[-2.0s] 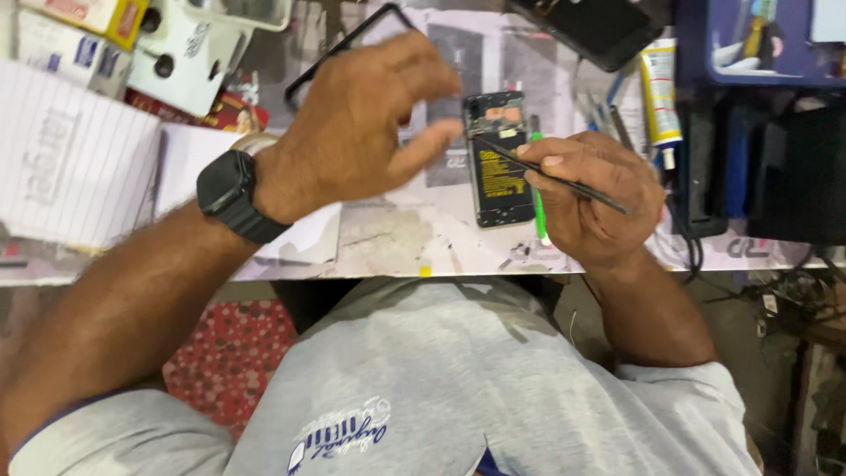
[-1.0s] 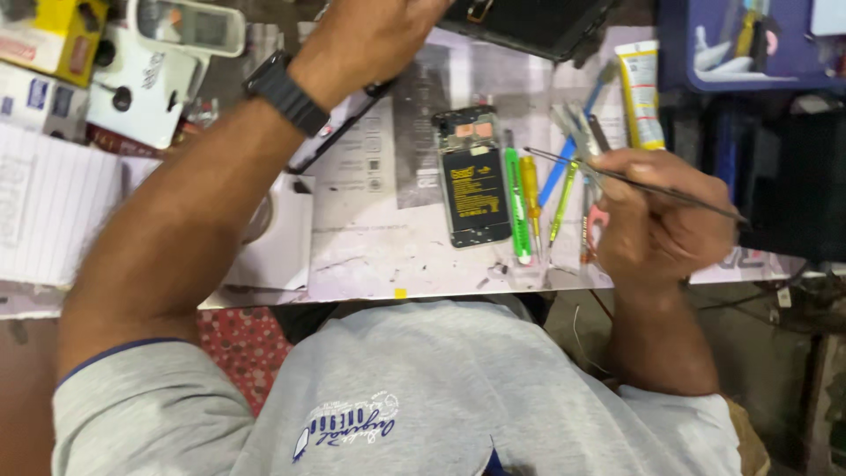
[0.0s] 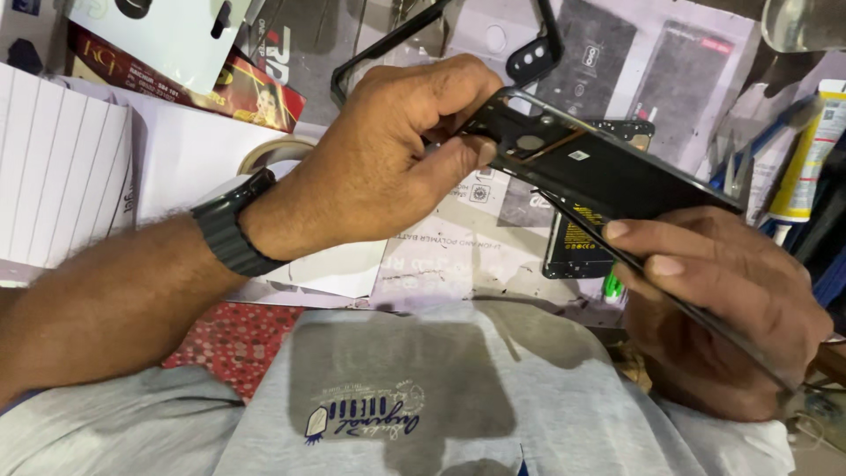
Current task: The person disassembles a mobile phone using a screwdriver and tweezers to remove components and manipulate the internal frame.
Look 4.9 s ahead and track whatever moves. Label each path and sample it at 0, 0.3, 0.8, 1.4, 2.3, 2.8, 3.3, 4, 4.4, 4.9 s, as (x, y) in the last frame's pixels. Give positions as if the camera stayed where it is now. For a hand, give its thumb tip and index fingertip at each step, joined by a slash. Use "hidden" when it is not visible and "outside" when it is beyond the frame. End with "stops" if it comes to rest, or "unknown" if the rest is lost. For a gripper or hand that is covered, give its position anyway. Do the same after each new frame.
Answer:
black phone back cover: (598, 165) (584, 127) (561, 119) (579, 152) (607, 92) (627, 129) (615, 119) (596, 165) (600, 158) (611, 106)
dark metal tweezers: (648, 276) (622, 264) (600, 244) (617, 217) (675, 217) (690, 261) (640, 239) (616, 241) (617, 236) (636, 192)
left hand: (484, 143)/(490, 134) (473, 138)/(471, 122) (462, 147)/(471, 110) (468, 134)/(517, 116) (515, 139)/(514, 128) (531, 141)/(539, 130) (526, 145)/(547, 113) (514, 182)/(528, 172) (514, 173)/(524, 165) (519, 122)/(538, 107)
right hand: (609, 275)/(653, 263) (584, 244)/(625, 237) (571, 219)/(608, 218) (588, 195)/(617, 189) (634, 209)/(679, 183) (652, 228)/(697, 225) (607, 210)/(647, 214) (586, 226)/(611, 227) (588, 223)/(617, 225) (597, 178)/(632, 203)

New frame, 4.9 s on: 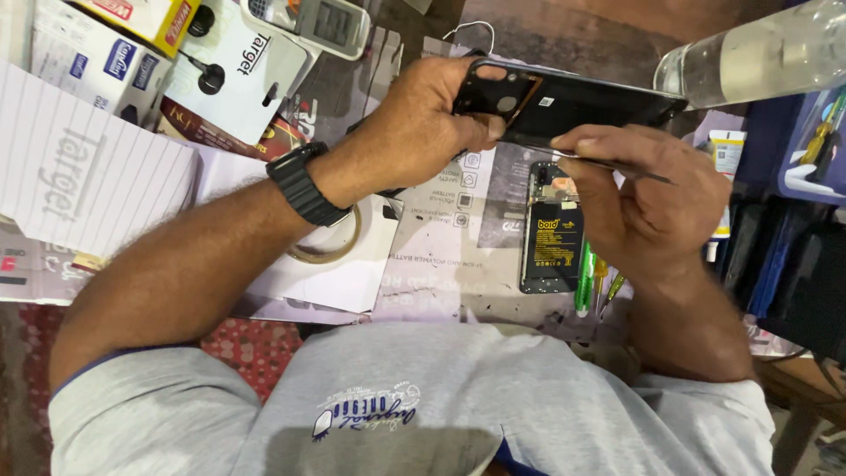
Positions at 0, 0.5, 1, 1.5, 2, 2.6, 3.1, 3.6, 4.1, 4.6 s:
black phone back cover: (566, 107) (565, 104) (563, 101) (564, 103) (565, 105) (563, 106) (558, 108) (556, 113) (562, 124) (562, 124)
dark metal tweezers: (592, 159) (607, 152) (604, 159) (593, 163) (591, 165) (590, 166) (595, 166) (593, 175) (584, 187) (577, 184)
left hand: (500, 130)/(513, 117) (503, 123)/(505, 116) (500, 124)/(503, 116) (502, 127)/(505, 111) (500, 133)/(510, 108) (500, 131)/(515, 106) (503, 125)/(516, 104) (503, 126)/(514, 109) (505, 134)/(522, 106) (506, 136)/(525, 104)
right hand: (563, 152)/(591, 169) (576, 151)/(626, 190) (573, 157)/(605, 146) (560, 164)/(612, 208) (555, 167)/(602, 207) (556, 170)/(594, 195) (568, 153)/(591, 154) (568, 162)/(597, 154) (566, 169)/(589, 166) (552, 165)/(579, 162)

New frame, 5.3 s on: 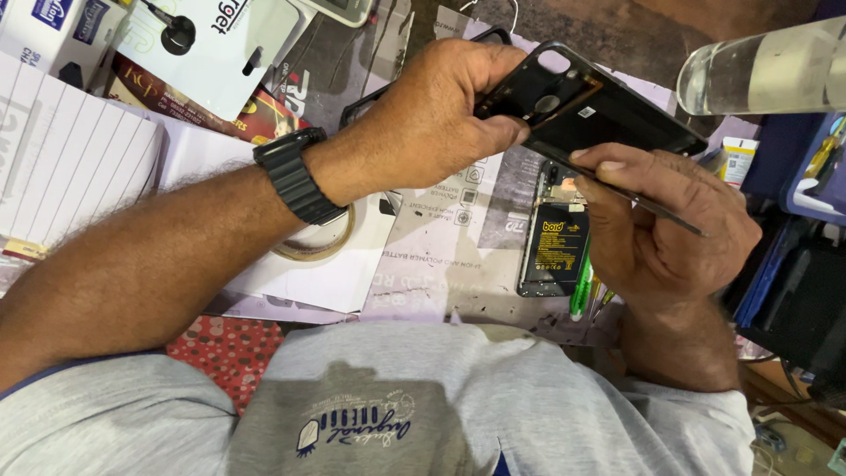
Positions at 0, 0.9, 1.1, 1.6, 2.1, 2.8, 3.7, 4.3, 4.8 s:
black phone back cover: (595, 119) (627, 105) (628, 104) (633, 100) (632, 101) (633, 103) (644, 105) stops
dark metal tweezers: (616, 189) (665, 208) (667, 201) (668, 199) (667, 198) (663, 197) (672, 196) stops
left hand: (522, 130)/(547, 103) (537, 121)/(562, 93) (538, 118)/(562, 89) (538, 117)/(561, 88) (542, 118)/(568, 87) (548, 110)/(560, 96) (556, 110)/(571, 89) stops
right hand: (581, 168)/(616, 165) (651, 181)/(682, 185) (654, 179)/(688, 181) (649, 181)/(684, 176) (645, 182)/(681, 173) (643, 179)/(674, 175) (649, 182)/(684, 176) stops

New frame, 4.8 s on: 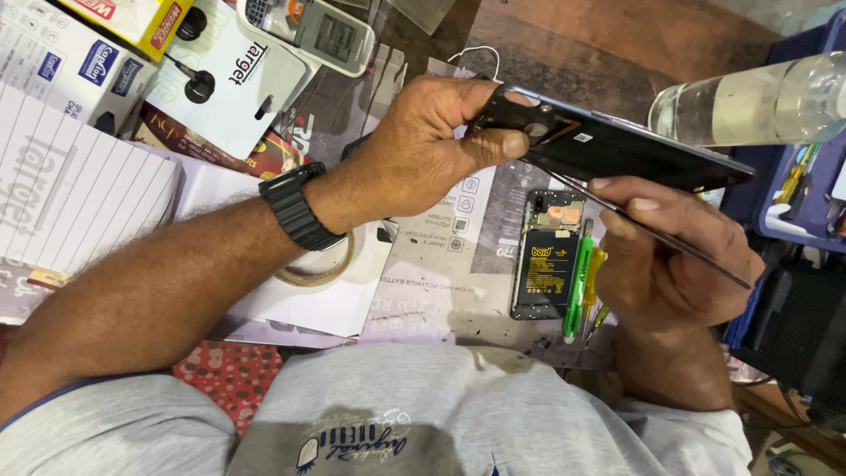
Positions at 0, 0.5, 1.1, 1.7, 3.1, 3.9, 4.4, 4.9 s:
black phone back cover: (605, 144) (604, 139) (600, 140) (597, 136) (596, 133) (591, 143) (586, 147) (585, 140)
dark metal tweezers: (636, 222) (630, 223) (630, 220) (635, 219) (620, 221) (607, 230) (606, 231) (616, 228)
left hand: (527, 149)/(540, 131) (525, 146)/(539, 127) (522, 146)/(538, 132) (520, 144)/(534, 130) (518, 140)/(527, 130) (519, 143)/(535, 125) (517, 157)/(537, 126) (503, 151)/(525, 126)
right hand: (620, 209)/(644, 201) (613, 207)/(640, 199) (613, 209)/(637, 198) (617, 205)/(647, 199) (606, 200)/(631, 202) (590, 214)/(622, 212) (594, 207)/(615, 208) (599, 212)/(625, 207)

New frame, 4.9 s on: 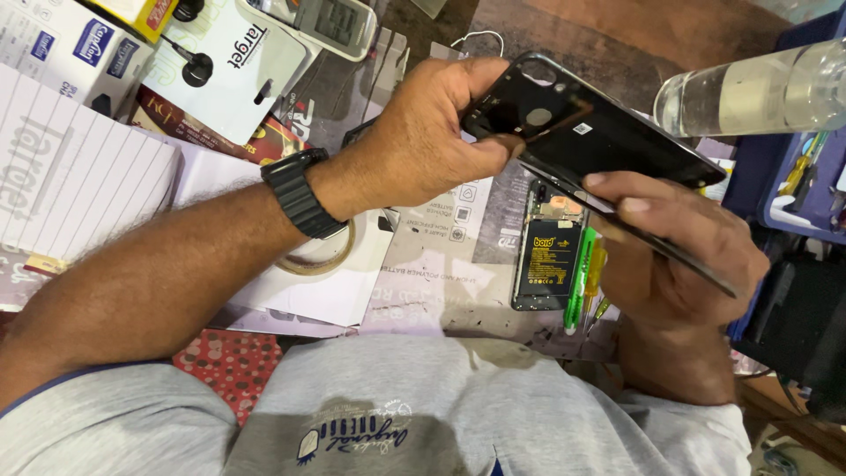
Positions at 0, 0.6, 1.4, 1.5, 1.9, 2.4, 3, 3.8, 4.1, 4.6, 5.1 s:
black phone back cover: (595, 136) (605, 130) (611, 128) (614, 126) (612, 124) (614, 122) (613, 119) (617, 128) (625, 126) (624, 140) (622, 120)
dark metal tweezers: (625, 225) (626, 239) (618, 243) (616, 246) (609, 248) (612, 242) (615, 239) (617, 241) (629, 236) (605, 259) (687, 329)
left hand: (512, 147)/(534, 121) (520, 147)/(539, 118) (530, 145)/(539, 115) (532, 144)/(541, 111) (528, 140)/(536, 111) (529, 137)/(535, 111) (529, 135)/(538, 102) (536, 134)/(540, 110) (532, 128)/(543, 110) (538, 131)/(544, 113) (530, 121)/(546, 93)
right hand: (608, 209)/(635, 203) (607, 222)/(641, 216) (588, 234)/(628, 228) (584, 234)/(626, 229) (576, 238)/(624, 235) (581, 230)/(627, 232) (582, 230)/(634, 226) (599, 246)/(630, 234) (612, 244)/(646, 232) (575, 242)/(620, 249) (632, 299)/(693, 298)

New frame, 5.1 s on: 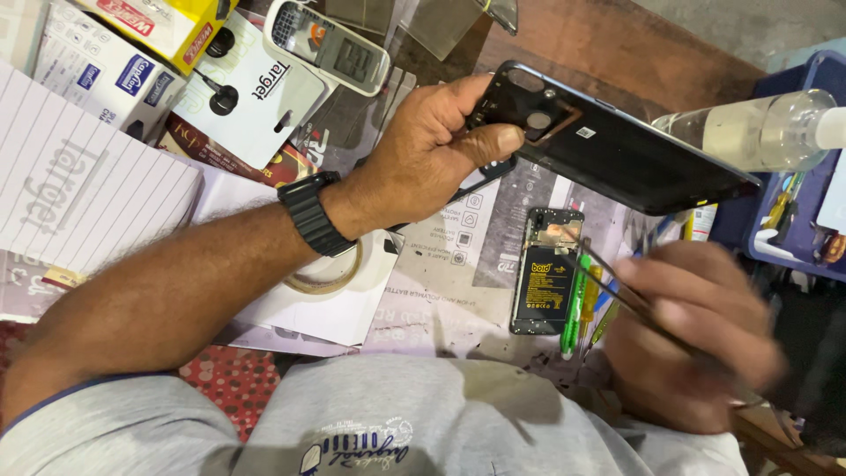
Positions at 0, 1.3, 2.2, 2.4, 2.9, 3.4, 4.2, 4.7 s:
black phone back cover: (605, 141) (653, 142) (645, 136) (615, 141) (595, 139) (593, 133) (642, 137) (668, 158)
dark metal tweezers: (668, 331) (793, 228) (812, 181) (770, 156) (696, 154) (672, 163) (754, 207) (832, 248)
left hand: (522, 141)/(538, 117) (547, 174)/(582, 122) (548, 166)/(555, 162) (528, 175)/(533, 163) (518, 155)/(530, 147) (515, 146)/(530, 141) (536, 170)/(530, 164) (546, 161)/(611, 116)
right hand: (618, 304)/(672, 301) (712, 197)/(727, 194) (717, 182)/(750, 125) (700, 164)/(699, 121) (728, 120)/(659, 138) (718, 115)/(642, 133) (731, 171)/(726, 158) (763, 201)/(773, 194)

